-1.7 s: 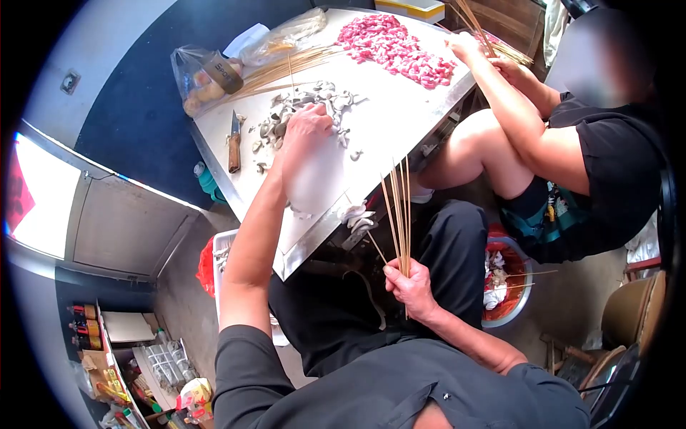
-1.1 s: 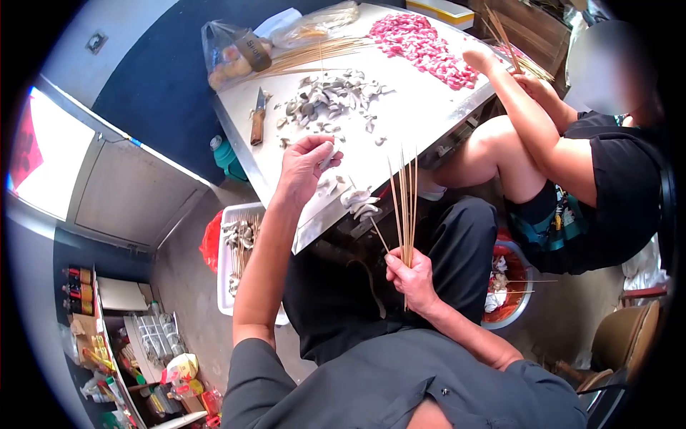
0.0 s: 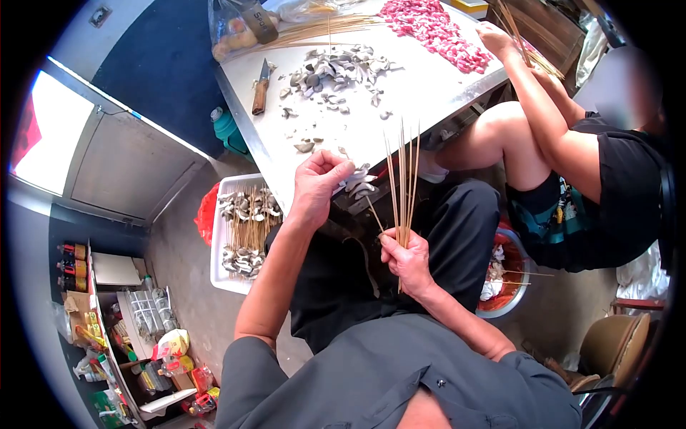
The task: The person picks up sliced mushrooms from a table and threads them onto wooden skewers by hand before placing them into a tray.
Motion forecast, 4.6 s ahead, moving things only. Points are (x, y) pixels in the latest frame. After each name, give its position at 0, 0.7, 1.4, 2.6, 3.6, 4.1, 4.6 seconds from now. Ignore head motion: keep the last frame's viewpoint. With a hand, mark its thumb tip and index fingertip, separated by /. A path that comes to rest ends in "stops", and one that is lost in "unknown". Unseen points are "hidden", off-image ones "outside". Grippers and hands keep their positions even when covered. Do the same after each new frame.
wooden skewer with mushroom slices: (369, 199) (377, 196) (381, 194) (372, 212) (382, 194) (380, 196) hidden
gray mushroom slice: hidden (353, 61) (348, 105) (358, 166) hidden hidden hidden
small mushroom scrap: hidden hidden hidden hidden hidden (329, 82) (327, 97)
left hand: (352, 164)/(344, 166) (357, 67)/(352, 69) (350, 92)/(350, 91) (354, 168)/(346, 168) (333, 71)/(342, 69) (333, 79)/(325, 83) (325, 97)/(324, 95)
right hand: (385, 237)/(383, 239) (394, 231)/(392, 233) (398, 229)/(395, 233) (387, 245)/(387, 247) (399, 226)/(396, 231) (396, 231)/(394, 234) unknown

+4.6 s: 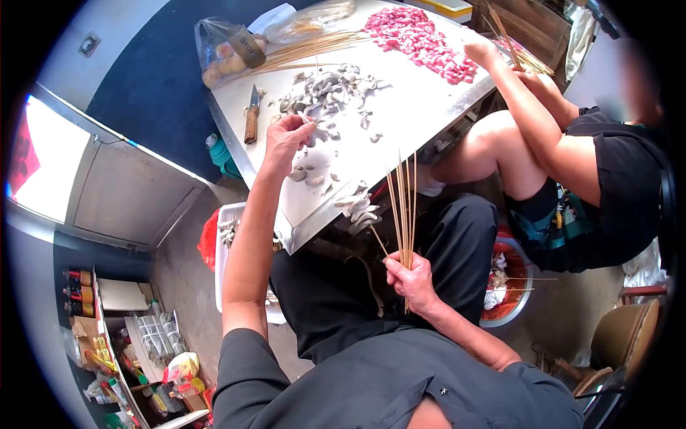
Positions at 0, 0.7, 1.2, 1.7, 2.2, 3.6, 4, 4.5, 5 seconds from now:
bunch of bare wooden skewers: hidden hidden (411, 224) (410, 229) (410, 232) (397, 243) (390, 240) (378, 243) (376, 253)
wooden skewer with mushroom slices: hidden hidden (378, 221) (376, 226) (375, 228) (365, 244) (372, 259) (362, 262) (361, 276)
gray mushroom slice: hidden hidden hidden (326, 143) (311, 159) (338, 209) (355, 225) (342, 230) (348, 249)
left hand: (313, 124)/(312, 122) (341, 96)/(330, 97) (318, 110)/(314, 109) (329, 154)/(325, 141) (321, 163)/(320, 159) (339, 205)/(332, 207) (356, 233)/(346, 232) (338, 230)/(333, 227) (341, 250)/(335, 249)

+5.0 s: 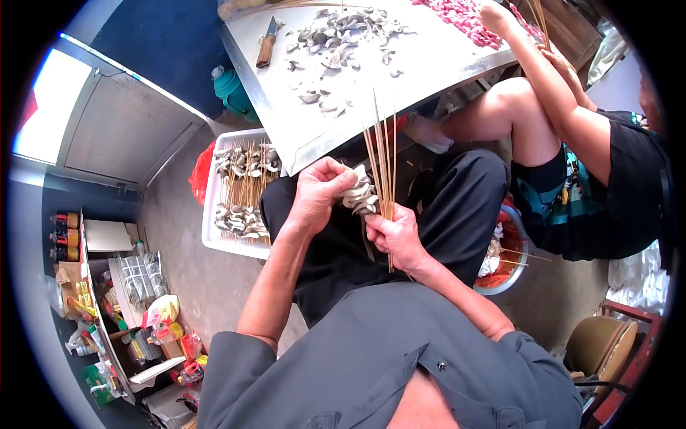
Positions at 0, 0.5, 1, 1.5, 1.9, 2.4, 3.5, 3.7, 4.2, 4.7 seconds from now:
bunch of bare wooden skewers: (386, 182) (392, 170) (366, 174) (366, 196) (363, 198) (358, 199) stops
wooden skewer with mushroom slices: (367, 205) (367, 182) (327, 186) (269, 183) (265, 180) (268, 185) (278, 186) stops
left hand: (350, 173)/(343, 173) (327, 155)/(324, 158) (312, 161)/(317, 154) (250, 166)/(244, 153) (250, 167)/(242, 157) (257, 172)/(246, 161) (262, 173)/(252, 163) (262, 173)/(252, 161) unknown
right hand: (369, 214)/(369, 217) (382, 198)/(375, 193) (359, 203)/(351, 205) (369, 218)/(364, 225) (362, 233)/(364, 230) (358, 237)/(365, 235) (357, 233)/(362, 238) stops

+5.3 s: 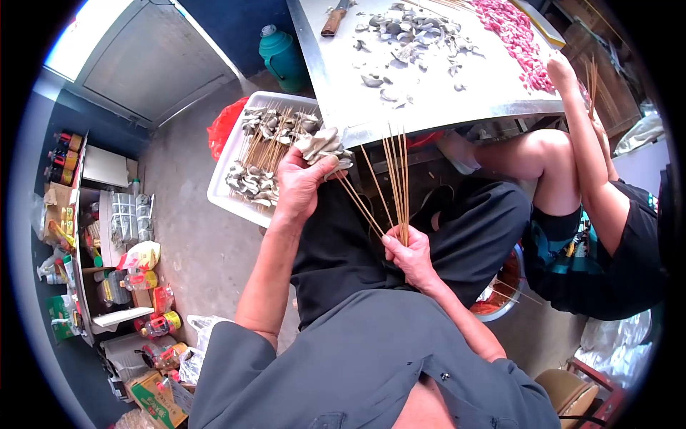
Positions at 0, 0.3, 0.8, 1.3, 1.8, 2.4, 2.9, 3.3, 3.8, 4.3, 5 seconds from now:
bunch of bare wooden skewers: (400, 205) (400, 207) (404, 202) (403, 210) (405, 213) (407, 200) (403, 201) (379, 190) (349, 189) (346, 201) (340, 203)
wooden skewer with mushroom slices: (340, 177) (357, 183) (352, 181) (358, 193) (368, 203) (375, 202) (380, 220) (338, 188) (278, 181) (204, 156) (233, 163)
left hand: (333, 157)/(326, 136) (352, 167)/(346, 144) (318, 145)/(327, 142) (335, 156)/(344, 157) (350, 168)/(356, 168) (356, 171)/(362, 168) (367, 195)/(374, 195) (305, 156)/(316, 155) (248, 183)/(252, 157) (198, 179)/(202, 177) (225, 173)/(220, 168)
right hand: (386, 237)/(388, 241) (386, 239)/(388, 243) (389, 233)/(390, 237) (389, 243)/(389, 245) (390, 244)/(390, 247) (390, 226)/(390, 228) (381, 228)/(376, 231) (368, 222)/(364, 224) (342, 222)/(338, 227) (345, 230)/(341, 240) (343, 232)/(340, 243)

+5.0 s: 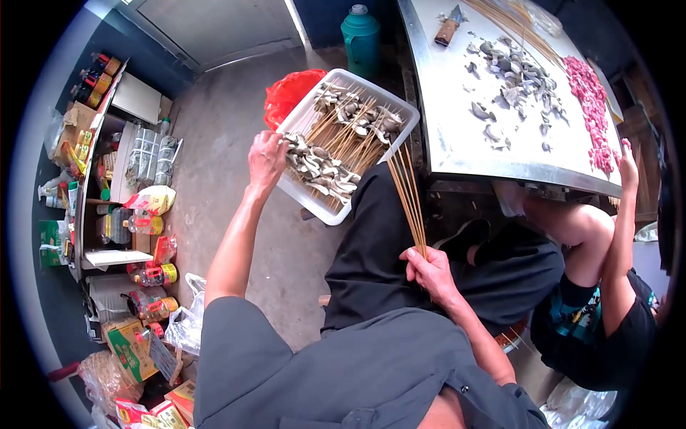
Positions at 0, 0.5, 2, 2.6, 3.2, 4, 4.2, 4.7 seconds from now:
bunch of bare wooden skewers: (415, 220) (428, 219) (509, 220) (515, 232) (513, 226) (509, 227) (515, 226) (518, 233)
wooden skewer with mushroom slices: hidden hidden hidden (504, 210) (497, 207) (490, 211) (499, 212) (508, 212)
long pale mushroom slice: hidden hidden hidden (521, 80) (518, 138) (506, 162) (515, 187) (511, 188)
left hand: (289, 145)/(283, 137) (304, 144)/(295, 130) (516, 67)/(525, 67) (527, 73)/(526, 71) (514, 138)/(512, 131) (495, 166)/(511, 164) (504, 167)/(513, 169) (518, 98)/(517, 93)
right hand: (411, 251)/(402, 259) (420, 251)/(408, 256) (494, 246)/(493, 245) (496, 252)/(498, 256) (495, 252)/(491, 257) (488, 250)/(485, 252) (495, 246)/(492, 247) (501, 247)/(498, 250)

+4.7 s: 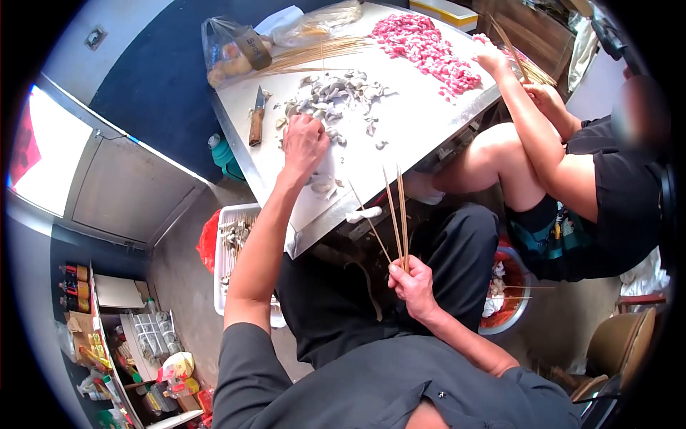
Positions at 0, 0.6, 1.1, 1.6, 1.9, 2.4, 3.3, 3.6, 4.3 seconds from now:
bunch of bare wooden skewers: (402, 241) (401, 240) (392, 244) (389, 244) (388, 246) (400, 230) (395, 239) (393, 242) (394, 245)
wooden skewer with mushroom slices: (377, 235) (375, 238) (366, 244) (363, 247) (363, 248) (375, 234) (369, 238) stops
long pale mushroom slice: (364, 214) (360, 217) (351, 224) (349, 226) (348, 228) (362, 210) (355, 218) stops
gray mushroom slice: hidden (320, 165) (325, 193) (325, 188) (326, 213) (354, 204) (348, 212) (348, 214) (354, 213)
gray mushroom slice: hidden hidden hidden hidden hidden hidden (329, 170) (328, 183) (346, 210)
left hand: (323, 135)/(321, 132) (329, 162)/(326, 156) (321, 183)/(320, 179) (319, 184)/(317, 184) (325, 193)/(320, 194) (331, 167)/(334, 161) (319, 166)/(323, 164) (317, 181)/(321, 177) (334, 213)/(346, 210)
right hand: (392, 266)/(392, 269) (391, 269)/(391, 271) (384, 276)/(384, 277) (382, 276)/(383, 277) (382, 277)/(382, 279) (389, 265)/(388, 266) (386, 270)/(385, 273) stops

